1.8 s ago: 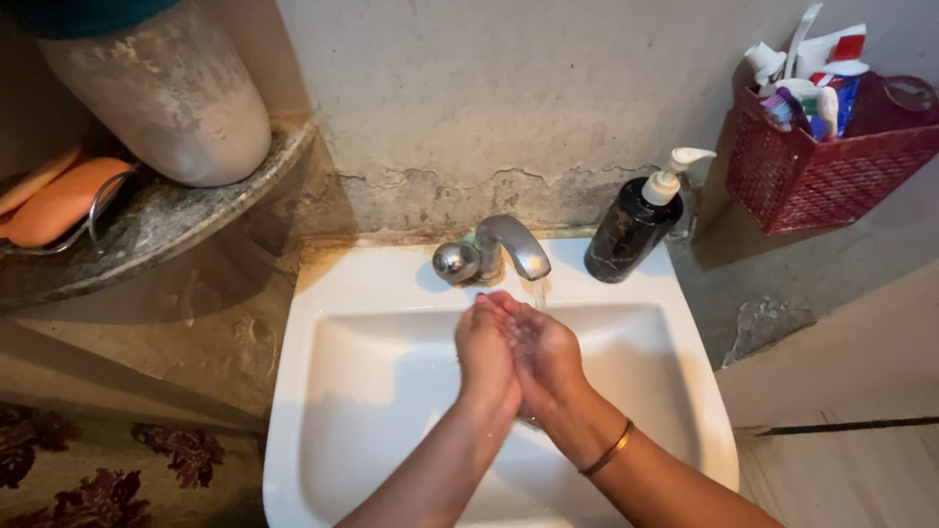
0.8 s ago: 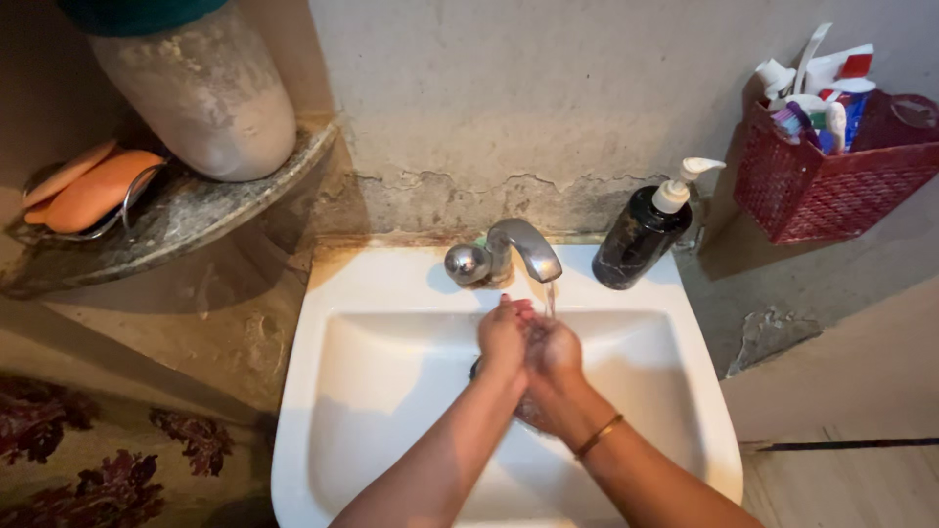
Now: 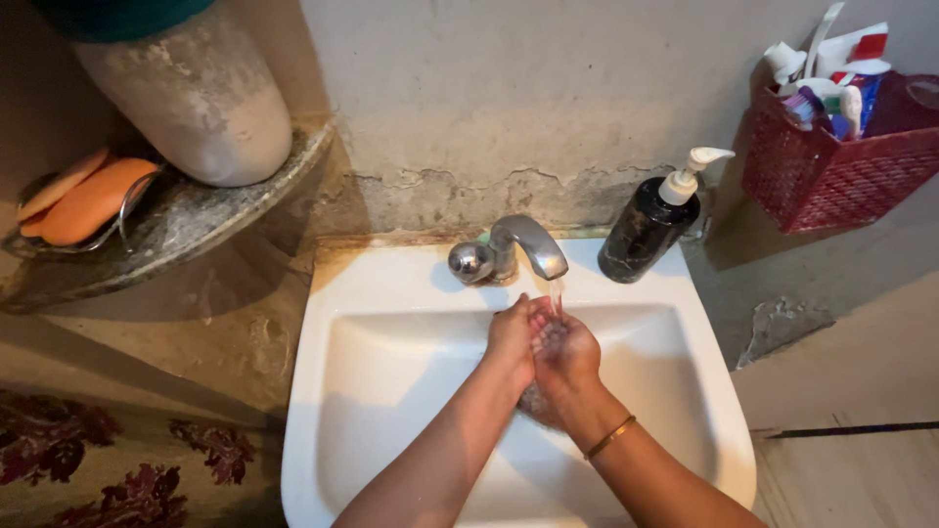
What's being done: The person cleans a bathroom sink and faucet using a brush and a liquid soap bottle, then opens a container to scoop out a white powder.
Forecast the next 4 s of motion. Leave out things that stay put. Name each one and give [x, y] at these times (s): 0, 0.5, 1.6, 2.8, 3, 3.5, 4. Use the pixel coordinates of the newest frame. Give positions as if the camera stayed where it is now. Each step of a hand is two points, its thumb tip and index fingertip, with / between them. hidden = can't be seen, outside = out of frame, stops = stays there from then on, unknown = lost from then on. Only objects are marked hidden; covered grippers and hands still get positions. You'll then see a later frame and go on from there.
green soap sliver: [484, 236] [484, 236] [484, 236] [490, 237] [494, 238] [496, 242] [479, 211]
left hand: [524, 296]/[544, 302] [465, 247]/[470, 252] [533, 305]/[553, 308] [485, 244]/[476, 242] [483, 250]/[479, 248] [479, 258]/[479, 249] [461, 226]/[462, 216]
right hand: [559, 311]/[548, 308] [504, 258]/[490, 243] [556, 321]/[540, 317] [513, 215]/[508, 230] [518, 221]/[516, 241] [513, 226]/[505, 236] [500, 188]/[491, 197]

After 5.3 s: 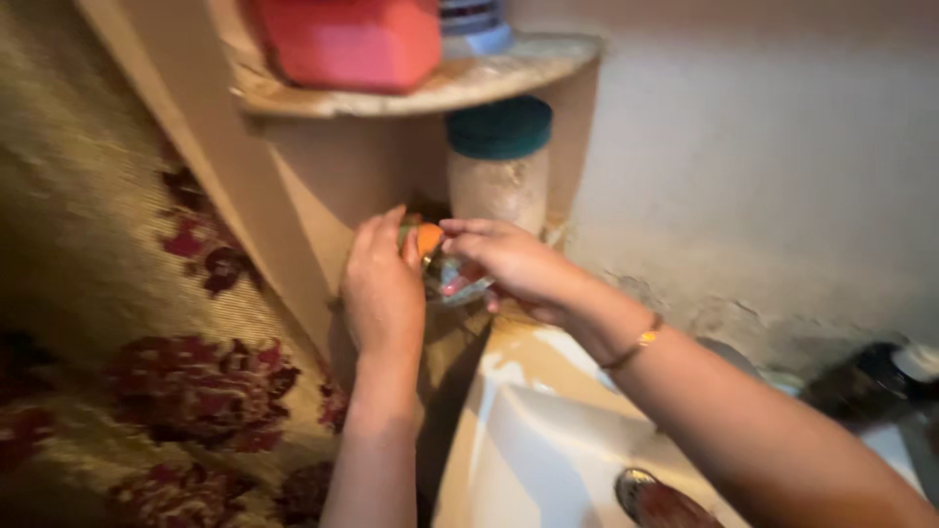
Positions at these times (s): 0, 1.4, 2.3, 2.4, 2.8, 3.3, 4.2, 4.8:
brown oval scrub brush: [675, 509] [675, 509] outside [669, 527] [666, 518] [726, 499] [489, 355] [592, 442]
left hand: [413, 228]/[399, 205] [632, 379]/[657, 382] [519, 308]/[529, 304] [502, 329]/[513, 323] [509, 381]/[515, 378] [565, 415]/[572, 419] [477, 403]/[472, 389] [540, 433]/[516, 428]
right hand: [451, 242]/[439, 227] [682, 406]/[660, 386] outside/[693, 526] outside/[678, 515] outside/[675, 489] [770, 516]/[699, 477] [485, 387]/[487, 353] [575, 478]/[578, 420]

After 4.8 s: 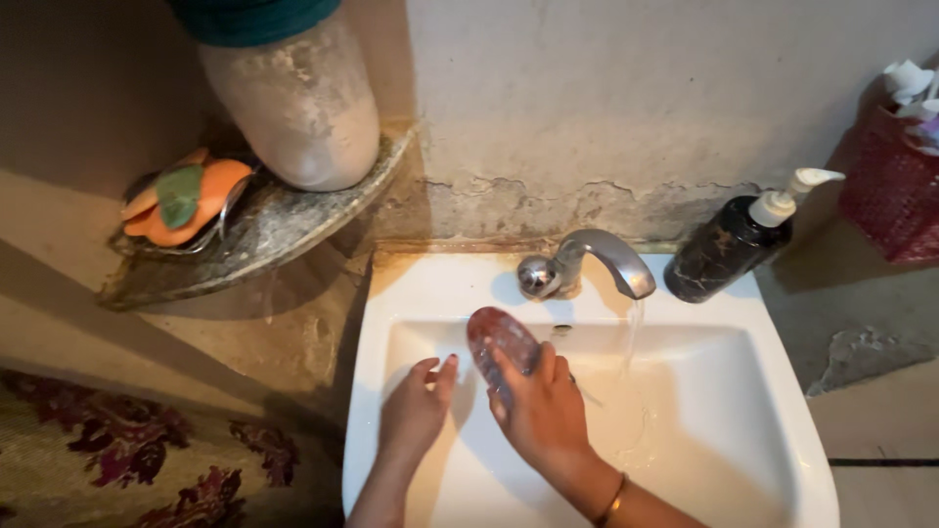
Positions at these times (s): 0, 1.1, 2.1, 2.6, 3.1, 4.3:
brown oval scrub brush: [506, 356] [392, 285] [409, 278] [409, 273] [419, 270] [432, 266]
chrome faucet spout: [616, 258] [616, 267] [555, 255] [544, 250] stops
left hand: [453, 361]/[432, 359] [421, 301]/[366, 269] [437, 301]/[392, 259] [437, 299]/[395, 254] [449, 301]/[407, 245] [462, 299]/[427, 239]
right hand: [493, 397]/[486, 340] [636, 274]/[584, 250] [549, 304]/[548, 251] [518, 287]/[537, 247] [522, 328]/[506, 311] [540, 317]/[524, 293]

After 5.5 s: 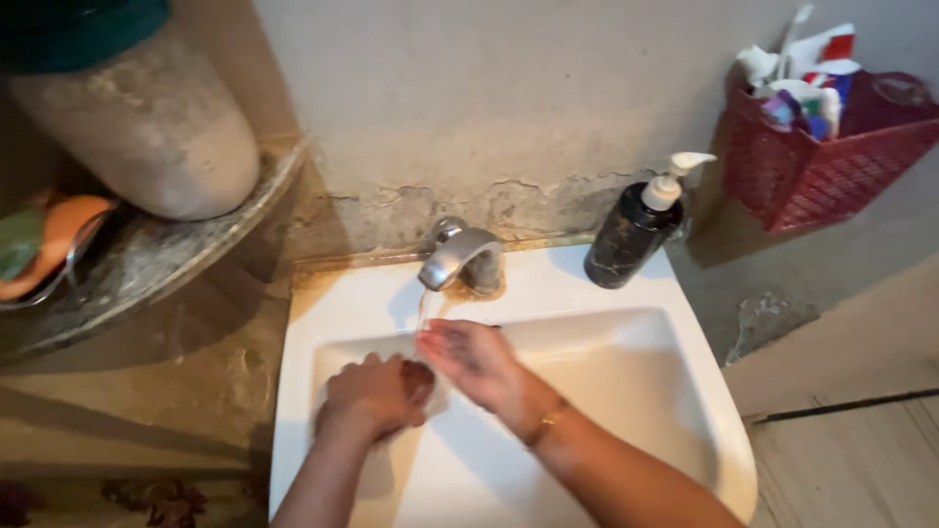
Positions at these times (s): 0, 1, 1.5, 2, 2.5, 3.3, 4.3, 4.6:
brown oval scrub brush: [396, 389] [411, 380] [401, 392] [416, 404] [474, 402] [497, 338] [518, 325] [562, 351]
left hand: [419, 421]/[398, 369] [434, 411]/[412, 348] [420, 424]/[402, 373] [444, 398]/[403, 366] [496, 367]/[436, 385] [388, 357]/[385, 356] [414, 320]/[427, 322] [422, 321]/[434, 324]
right hand: [446, 324]/[433, 328] [579, 241]/[556, 227] [426, 309]/[414, 318] [565, 326]/[550, 327] [512, 476]/[498, 387] [509, 376]/[483, 344] [553, 364]/[511, 339] [581, 354]/[539, 358]

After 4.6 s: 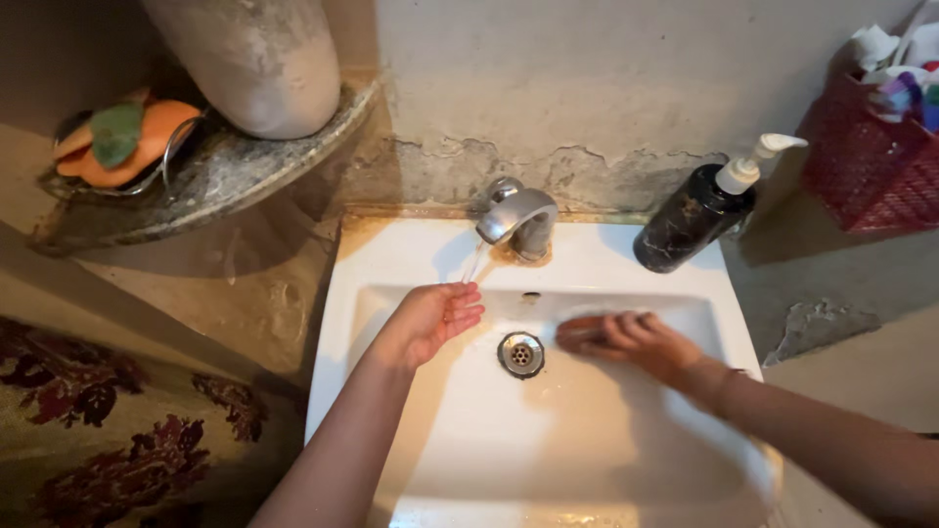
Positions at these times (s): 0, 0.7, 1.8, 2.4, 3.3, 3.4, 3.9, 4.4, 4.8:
brown oval scrub brush: [599, 334] [616, 324] [531, 402] [434, 411] [417, 364] [426, 412] [612, 417] [621, 389] [628, 408]
chrome faucet spout: [515, 211] [515, 211] [515, 211] [515, 211] [515, 211] [515, 211] [515, 211] [548, 222] [572, 230]
left hand: [463, 285]/[474, 290] [460, 264]/[474, 267] [480, 320]/[452, 325] [427, 298]/[426, 303] [466, 286]/[468, 289] [465, 276]/[463, 283] [473, 192]/[475, 207] [573, 260]/[527, 253] [567, 255]/[560, 271]
right hand: [618, 341]/[575, 339] [632, 310]/[582, 328] [547, 446]/[510, 395] [462, 438]/[423, 399] [423, 378]/[411, 352] [464, 449]/[423, 411] [659, 452]/[599, 413] [658, 430]/[617, 385] [651, 452]/[606, 394]

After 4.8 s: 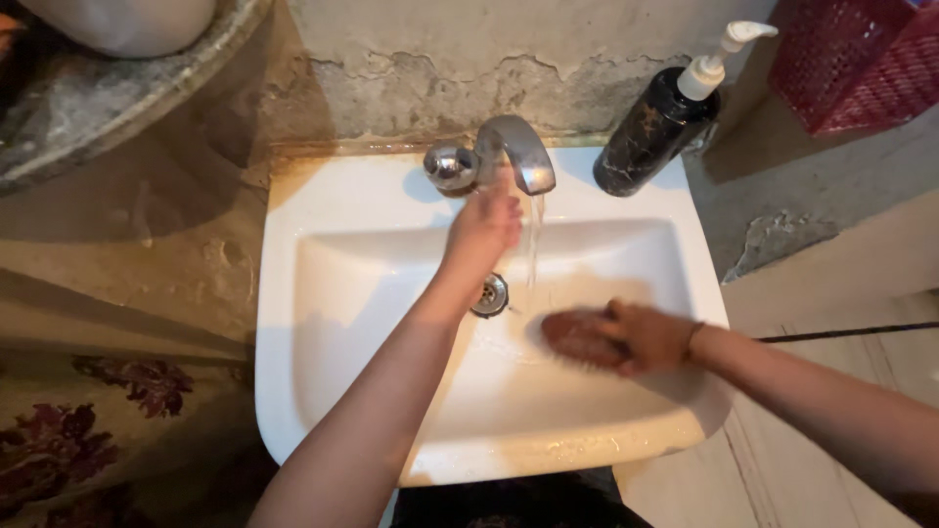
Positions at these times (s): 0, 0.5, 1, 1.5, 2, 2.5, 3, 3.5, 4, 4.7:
brown oval scrub brush: [590, 337] [520, 375] [665, 266] [658, 281] [701, 260] [716, 237] [699, 227] [643, 384] [690, 201] [753, 260]
left hand: [519, 183]/[514, 202] [532, 238]/[511, 258] [535, 254]/[541, 263] [518, 250]/[526, 242] [498, 228]/[508, 231] [517, 233]/[521, 240] [532, 265]/[543, 270] [525, 250]/[529, 258] [510, 265]/[513, 258] [531, 245]/[540, 249]
right hand: [613, 377]/[568, 326] [551, 412]/[500, 371] [684, 317]/[642, 261] [683, 323]/[636, 283] [735, 309]/[687, 251] [754, 289]/[712, 229] [680, 263]/[699, 211] [647, 426]/[636, 369] [669, 240]/[687, 188] [752, 303]/[771, 247]

